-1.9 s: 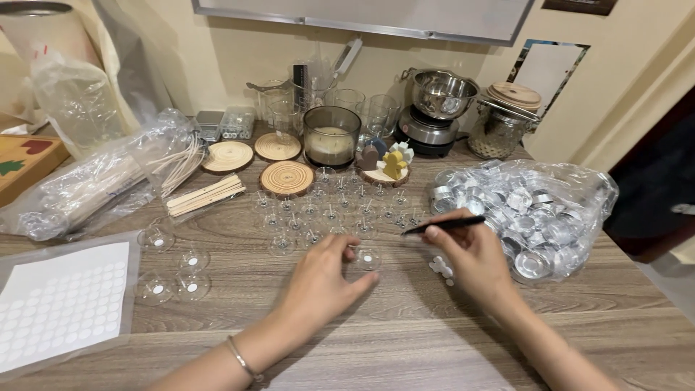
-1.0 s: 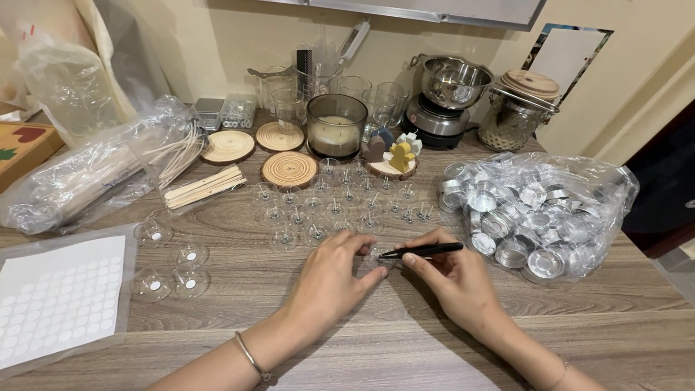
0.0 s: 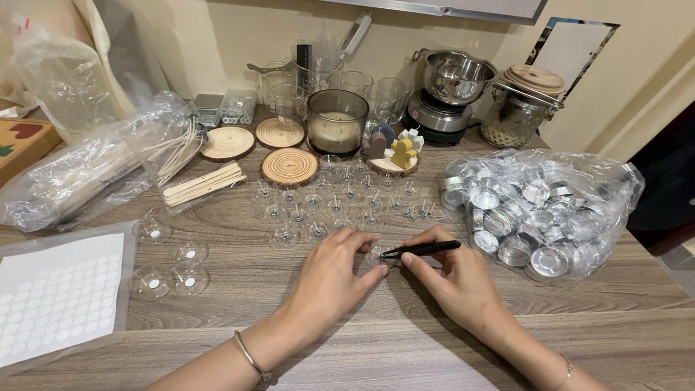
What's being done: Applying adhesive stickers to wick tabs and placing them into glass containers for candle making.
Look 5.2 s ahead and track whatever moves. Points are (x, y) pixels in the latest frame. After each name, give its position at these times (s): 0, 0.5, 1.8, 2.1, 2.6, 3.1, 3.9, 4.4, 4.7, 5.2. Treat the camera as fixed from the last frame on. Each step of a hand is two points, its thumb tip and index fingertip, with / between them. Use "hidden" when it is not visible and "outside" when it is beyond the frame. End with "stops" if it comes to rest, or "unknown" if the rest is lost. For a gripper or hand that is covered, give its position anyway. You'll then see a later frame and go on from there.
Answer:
black tweezers: (421, 249) (423, 248) (464, 214) (445, 207) (458, 214) (469, 215) (463, 213) (472, 213) (458, 225) (429, 273)
clear tealight cup: (377, 254) (377, 253) (361, 243) stops
clear tealight cup: (191, 252) (191, 252) (191, 252) (191, 252) (191, 252) (191, 252) (305, 282) (385, 302) (383, 275) (383, 278)
short wick with metal tab: (380, 255) (380, 254) (360, 245) stops
short wick with metal tab: hidden hidden (410, 213) (412, 211) (424, 223) (425, 225) (422, 221) (413, 236) stops
left hand: (384, 272)/(372, 237) (383, 271)/(370, 238) (365, 256)/(353, 223) (365, 253)/(352, 212) (333, 240)/(328, 223) (303, 225)/(303, 222) (207, 249)/(186, 238) (393, 323)/(395, 288) (393, 291)/(387, 246) (390, 298)/(386, 263)
right hand: (407, 258)/(411, 252) (406, 257)/(412, 249) (451, 220)/(454, 211) (433, 214)/(434, 208) (445, 222)/(445, 215) (456, 222)/(453, 217) (449, 222)/(452, 213) (470, 208)/(463, 210) (443, 239)/(441, 229) (414, 287)/(412, 274)

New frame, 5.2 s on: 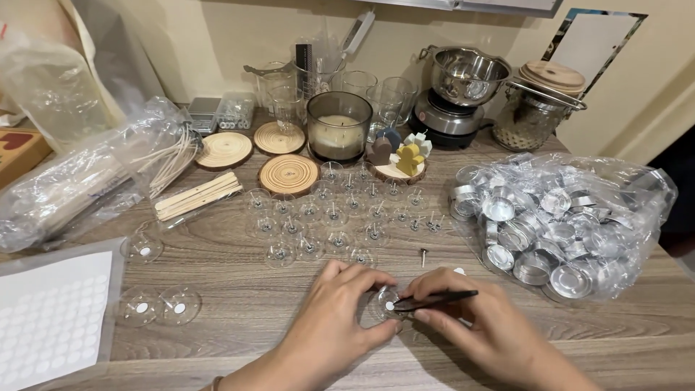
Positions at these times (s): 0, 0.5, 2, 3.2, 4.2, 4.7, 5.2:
black tweezers: (437, 300) (437, 302) (480, 254) (440, 282) (439, 293) (442, 293) (442, 298)
short wick with metal tab: (424, 255) (424, 255) (424, 255) (387, 300) (390, 305) stops
right hand: (420, 316)/(417, 301) (421, 320)/(416, 306) (467, 266)/(457, 252) (423, 289)/(428, 284) (423, 303)/(426, 297) (422, 306)/(425, 296) (421, 311)/(423, 298)

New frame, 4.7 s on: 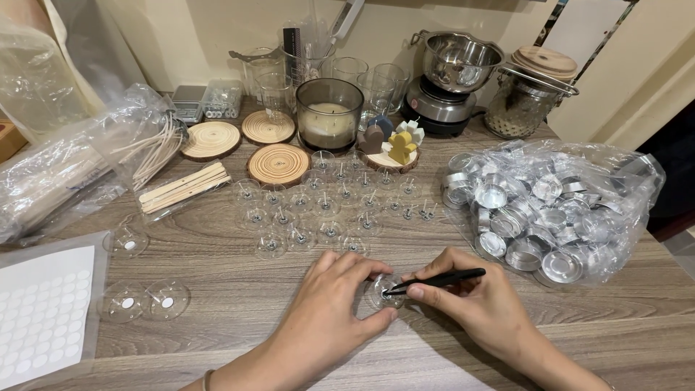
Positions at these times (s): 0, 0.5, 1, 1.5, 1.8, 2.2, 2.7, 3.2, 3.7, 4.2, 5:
black tweezers: (437, 280) (436, 284) (439, 282) (485, 246) (499, 231) (486, 229) (480, 228) (442, 280) stops
clear tealight cup: (384, 293) (384, 292) (385, 291) (373, 251) (357, 249) (331, 246) stops
clear tealight cup: (167, 300) (167, 300) (167, 300) (167, 300) (167, 300) (160, 301) (366, 299) (395, 285) stops
short wick with metal tab: (386, 293) (386, 293) (386, 291) (372, 253) (357, 251) (331, 248) stops
left hand: (391, 318)/(385, 270) (391, 316)/(385, 268) (391, 314)/(385, 268) (385, 268)/(371, 230) (371, 264)/(351, 199) (156, 326)/(153, 270) (371, 321)/(357, 275) (401, 307)/(394, 265) stops
right hand: (417, 293)/(419, 283) (415, 298)/(417, 285) (418, 294)/(420, 281) (468, 248)/(467, 241) (478, 235)/(478, 224) (461, 240)/(457, 222) (465, 243)/(460, 228) (427, 298)/(423, 280) (424, 299)/(417, 279) (423, 302)/(418, 282) (423, 296)/(417, 278)

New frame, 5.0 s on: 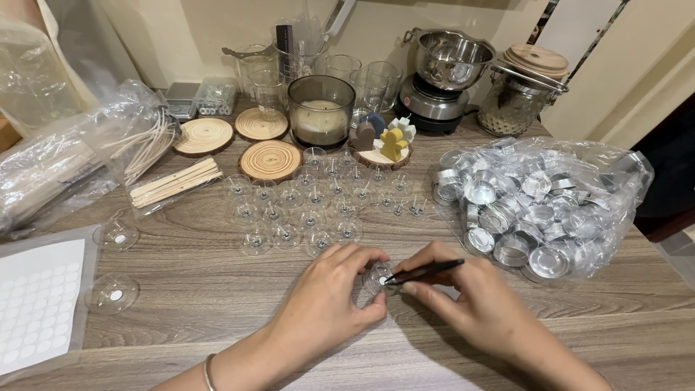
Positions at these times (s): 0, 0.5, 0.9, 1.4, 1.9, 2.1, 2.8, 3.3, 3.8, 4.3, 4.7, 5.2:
black tweezers: (425, 272) (422, 273) (428, 265) (476, 240) (487, 208) (453, 214) (446, 212) (441, 213) (441, 274) (437, 280) (435, 284) (433, 285)
short wick with metal tab: (396, 210) (396, 210) (396, 210) (396, 210) (396, 210) (396, 210) (396, 210) (404, 214) (386, 271) (385, 276) stops
right hand: (408, 290)/(403, 272) (406, 294)/(401, 275) (411, 282)/(404, 270) (455, 256)/(458, 244) (460, 228)/(461, 216) (436, 222)/(443, 215) (425, 218)/(432, 215) (419, 220)/(429, 218) (420, 283)/(427, 277) (416, 289)/(426, 285) (413, 293)/(421, 290) (412, 293)/(418, 289)

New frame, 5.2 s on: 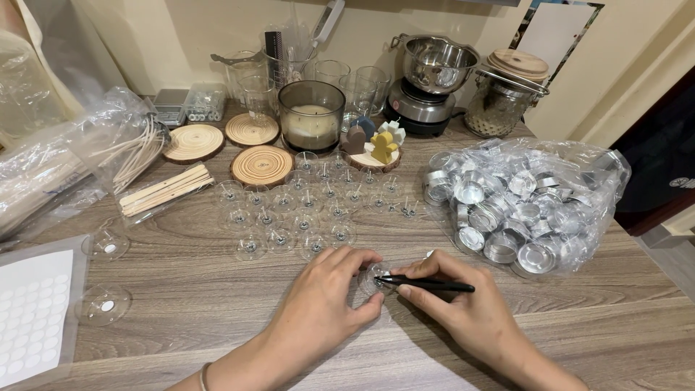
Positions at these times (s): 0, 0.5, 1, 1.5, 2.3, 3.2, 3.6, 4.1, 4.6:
black tweezers: (426, 283) (429, 282) (429, 276) (485, 238) (491, 220) (491, 221) (491, 219) (480, 225) (480, 223)
clear tealight cup: (377, 280) (377, 279) (377, 279) hidden hidden hidden hidden (336, 236) (336, 236)
clear tealight cup: (106, 304) (106, 304) (106, 304) (106, 304) (106, 304) (106, 304) (106, 304) (106, 304) (188, 292)
short wick with metal tab: (378, 280) (380, 280) (380, 280) hidden hidden hidden hidden (336, 237) (336, 237)
left hand: (380, 301)/(374, 260) (380, 298)/(373, 260) (382, 299)/(374, 259) (369, 233)/(356, 204) (375, 210)/(367, 191) (412, 219)/(400, 200) (404, 225)/(390, 223) (268, 255)/(251, 228) (210, 301)/(191, 267)
right hand: (406, 292)/(411, 287) (405, 291)/(411, 279) (411, 290)/(416, 277) (460, 242)/(465, 234) (470, 226)/(475, 214) (469, 227)/(473, 214) (467, 226)/(471, 216) (456, 233)/(460, 220) (458, 231)/(463, 216)

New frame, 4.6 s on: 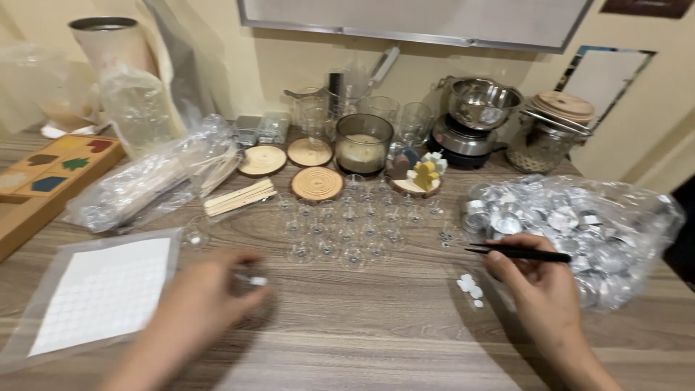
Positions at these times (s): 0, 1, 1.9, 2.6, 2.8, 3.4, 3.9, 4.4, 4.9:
black tweezers: (519, 252) (465, 285) (469, 279) (466, 280) (464, 283) (467, 281) (511, 259) (512, 253) (516, 250)
clear tealight cup: (253, 281) (426, 287) stops
clear tealight cup: (195, 237) (195, 237) (195, 237) (195, 237) (195, 237) (195, 237) (195, 237) (195, 237) (276, 268)
left hand: (272, 290)/(258, 260) (436, 302)/(428, 248) (436, 300)/(428, 255) (437, 302)/(428, 258) (437, 303)/(428, 258) (437, 301)/(428, 257) (430, 300)/(425, 255) (326, 245)/(318, 223) (219, 239)/(193, 231)
right hand: (496, 257)/(503, 244) (452, 297)/(446, 281) (454, 292)/(449, 276) (453, 292)/(449, 278) (451, 297)/(447, 281) (454, 293)/(449, 279) (495, 275)/(490, 262) (498, 269)/(492, 256) (495, 262)/(493, 254)

